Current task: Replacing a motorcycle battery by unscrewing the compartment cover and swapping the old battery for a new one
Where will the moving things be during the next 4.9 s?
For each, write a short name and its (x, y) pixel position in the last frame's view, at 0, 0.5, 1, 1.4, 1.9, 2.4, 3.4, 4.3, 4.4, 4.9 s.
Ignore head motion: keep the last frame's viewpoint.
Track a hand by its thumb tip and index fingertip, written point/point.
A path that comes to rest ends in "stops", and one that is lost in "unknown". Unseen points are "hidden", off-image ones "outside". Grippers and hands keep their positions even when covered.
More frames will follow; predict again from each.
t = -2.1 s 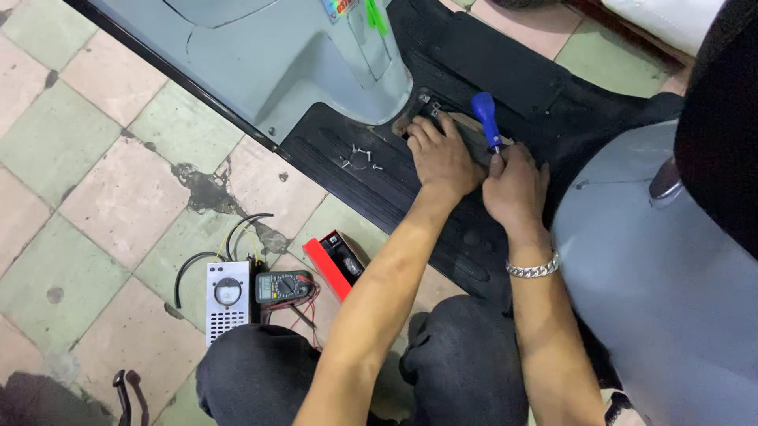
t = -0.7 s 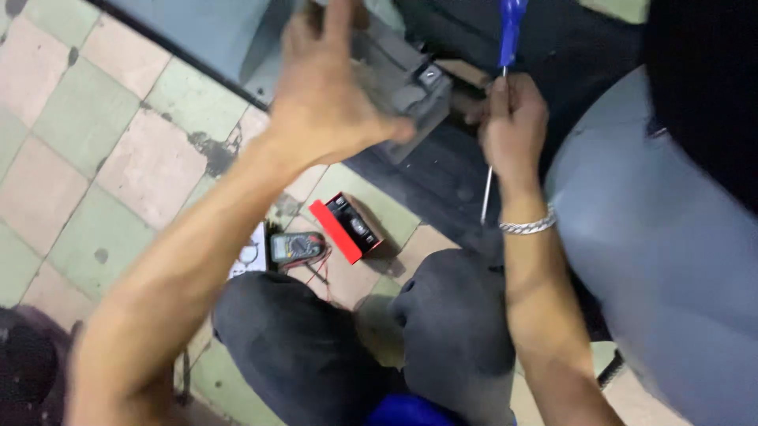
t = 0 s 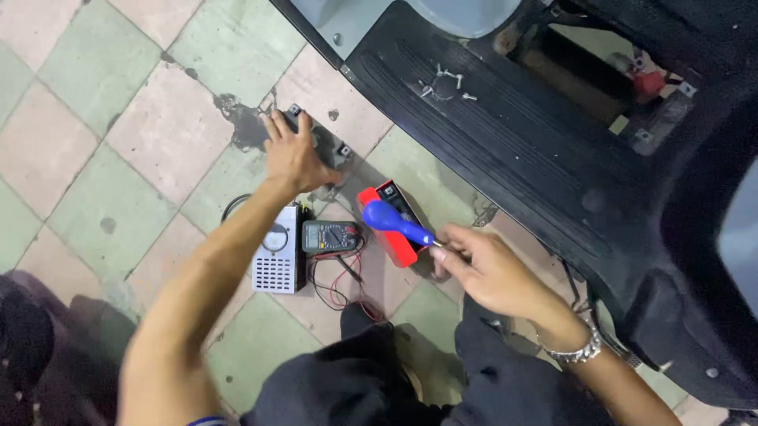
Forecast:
black Yuasa battery: (398, 204) (398, 204) (398, 204) (398, 204) (398, 204) (398, 204) (391, 215) (381, 210) stops
red cardboard battery box: (393, 227) (393, 227) (378, 218) (377, 219) (373, 221) (374, 220) (370, 227) (363, 212) (363, 213) (356, 213)
blue-handled screwdriver: (424, 238) (448, 217) (432, 223) (432, 228) (430, 226) (432, 205) (472, 231) (479, 213) (483, 214) (478, 206)
small clear bag of bolts: (408, 220) (408, 220) (408, 220) (410, 222) (414, 223) (417, 225) (472, 197) (437, 212) stops
left hand: (346, 185)/(304, 124) (386, 174)/(370, 128) (398, 236)/(385, 222) (411, 226)/(397, 210) (421, 227)/(413, 226) (410, 206)/(405, 205) (417, 250)/(398, 220) (392, 261)/(401, 190) (390, 261)/(401, 191) (393, 249)/(402, 194)
right hand: (437, 254)/(429, 258) (439, 241)/(451, 241) (421, 245)/(438, 242) (421, 247)/(437, 248) (427, 253)/(436, 248) (413, 232)/(428, 221) (463, 190)/(475, 195) (466, 219)/(479, 222) (469, 226)/(487, 229) (410, 280)/(410, 220)

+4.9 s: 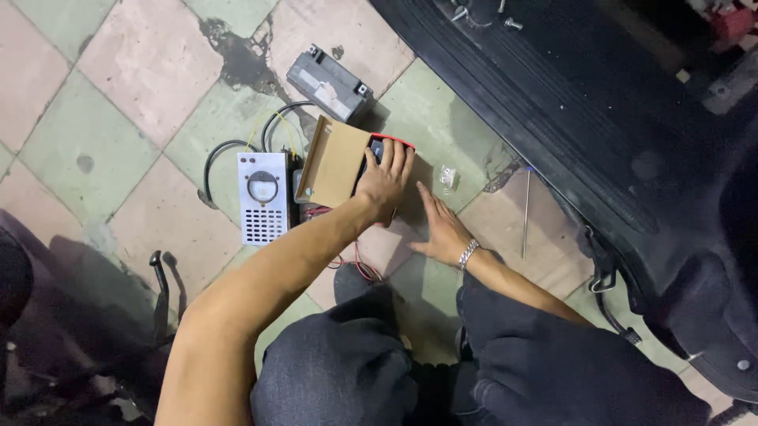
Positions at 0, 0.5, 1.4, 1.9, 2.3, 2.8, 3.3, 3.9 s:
black Yuasa battery: (385, 172) (393, 218) (335, 216) (347, 209) (329, 215) (389, 198) (401, 202) (391, 218)
red cardboard battery box: (359, 169) (367, 215) (375, 236) (377, 227) (401, 211) (391, 62) stops
small clear bag of bolts: (447, 178) (447, 178) (447, 178) (447, 178) (447, 178) (447, 178) (458, 202) (372, 159)
left hand: (397, 213)/(412, 152) (389, 260)/(411, 189) (336, 251)/(310, 233) (352, 243)/(330, 198) (342, 252)/(307, 209) (387, 242)/(373, 182) (403, 227)/(416, 219) (344, 243)/(338, 227)
right hand: (412, 247)/(419, 182) (407, 278)/(413, 185) (393, 283)/(388, 237) (379, 281)/(357, 212) (417, 274)/(404, 202) (444, 161)/(466, 130) (453, 209)/(455, 197) (421, 271)/(408, 201)

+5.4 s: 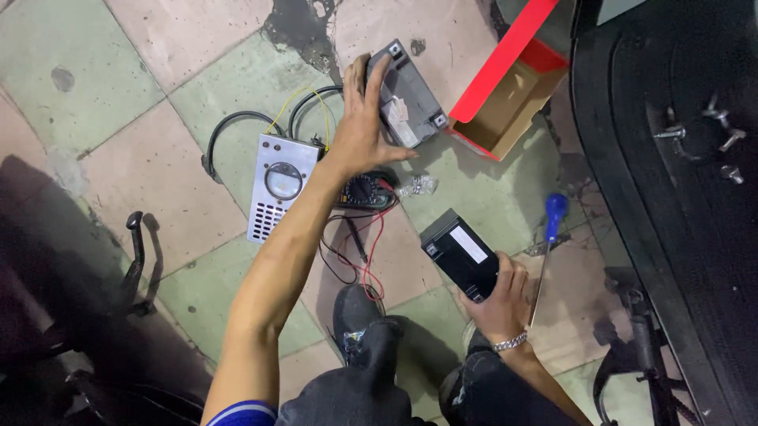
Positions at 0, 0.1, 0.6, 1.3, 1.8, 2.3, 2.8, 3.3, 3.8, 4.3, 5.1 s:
black Yuasa battery: (461, 254) (461, 255) (459, 257) (461, 255) (460, 255) (460, 256) (464, 256) (469, 256) (469, 259) (469, 260) (477, 260)
left hand: (424, 154)/(384, 58) (409, 153)/(352, 47) (348, 113)/(353, 114) (424, 160)/(386, 63) (424, 168)/(399, 78) (425, 167)/(399, 77) (425, 161)/(391, 98) (438, 267)/(432, 236) (438, 267)/(429, 249) (436, 266)/(429, 249) (438, 274)/(432, 256)
right hand: (457, 286)/(500, 252) (455, 287)/(500, 252) (458, 291)/(499, 256) (458, 290)/(497, 253) (460, 292)/(497, 254) (458, 291)/(497, 254) (465, 306)/(499, 250) (468, 305)/(505, 259) (471, 308)/(502, 260) (470, 307)/(504, 259) (486, 307)/(525, 247)

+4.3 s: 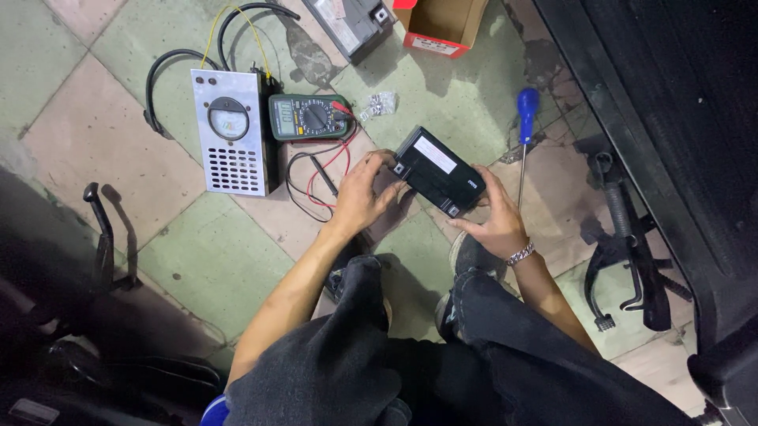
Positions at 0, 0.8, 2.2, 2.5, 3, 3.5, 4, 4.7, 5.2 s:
black Yuasa battery: (438, 172) (444, 168) (456, 160) (471, 153) (466, 165) (457, 168) (459, 201) hidden outside
left hand: (403, 183)/(393, 165) (406, 190)/(397, 173) (451, 223)/(439, 181) (480, 210)/(475, 119) (482, 214)/(465, 127) (479, 210)/(461, 127) (469, 243)/(444, 148) unknown
right hand: (447, 223)/(475, 166) (463, 219)/(495, 148) (485, 194)/(473, 165) (486, 227)/(484, 182) (498, 244)/(493, 210) (537, 343)/(501, 286) outside outside outside

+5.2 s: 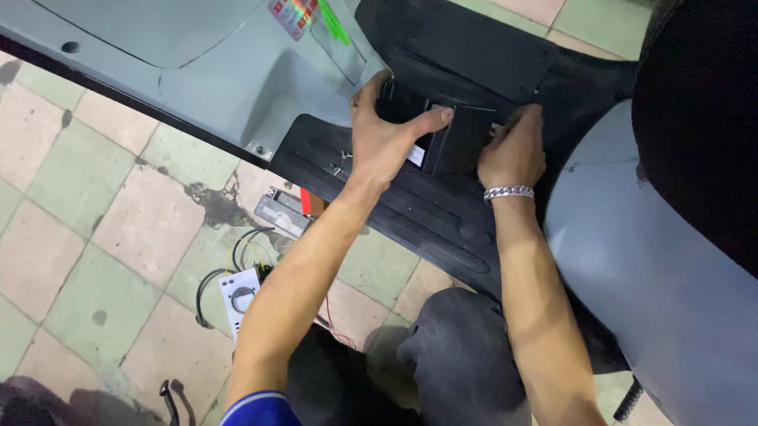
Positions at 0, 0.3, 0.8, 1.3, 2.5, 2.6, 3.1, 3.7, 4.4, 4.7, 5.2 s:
black Yuasa battery: (436, 133) (418, 123) (402, 121) (419, 119) (441, 134) (443, 134) (449, 123) stops
red-capped battery lead: (501, 130) (494, 127) (488, 130) (506, 131) (522, 125) (520, 126) (525, 122) (522, 123) (532, 123) stops
left hand: (444, 113)/(390, 72) (423, 104)/(368, 70) (399, 101)/(353, 70) (446, 114)/(388, 68) (479, 172)/(404, 98) (480, 178)/(405, 104) (488, 172)/(421, 91) (482, 161)/(419, 97) (484, 165)/(426, 107) (484, 165)/(426, 118) (483, 167)/(424, 121)
right hand: (505, 133)/(511, 121) (512, 117)/(522, 98) (477, 153)/(483, 136) (501, 140)/(520, 136) (517, 128)/(523, 118) (513, 132)/(521, 119) (518, 123)/(526, 115) (513, 126)/(518, 116) (519, 126)/(526, 111) (518, 126)/(528, 115) (521, 119)/(527, 111)

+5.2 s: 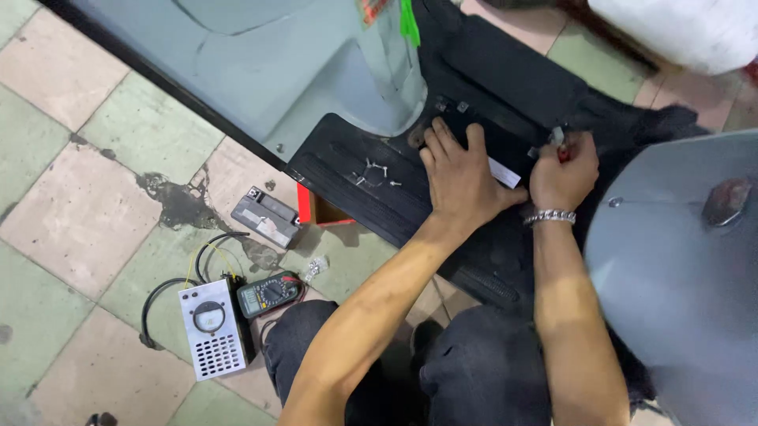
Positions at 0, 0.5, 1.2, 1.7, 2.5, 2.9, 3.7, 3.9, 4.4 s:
black Yuasa battery: (491, 147) (471, 158) (474, 152) stops
red-capped battery lead: (563, 150) (548, 155) (555, 159) (550, 165) (542, 166) (538, 174) stops
left hand: (527, 195)/(474, 141) (506, 197)/(482, 159) (492, 143)/(496, 130) (513, 143)/(523, 135) (513, 174)/(537, 162) (513, 180)/(536, 166) (520, 158)/(533, 152) stops
right hand: (553, 150)/(560, 142) (536, 154)/(542, 147) (546, 157)/(557, 147) (543, 161)/(548, 154) (537, 174)/(550, 161) (526, 179)/(536, 172) (524, 176)/(531, 173) (525, 176)/(529, 173) (525, 181)/(533, 184)

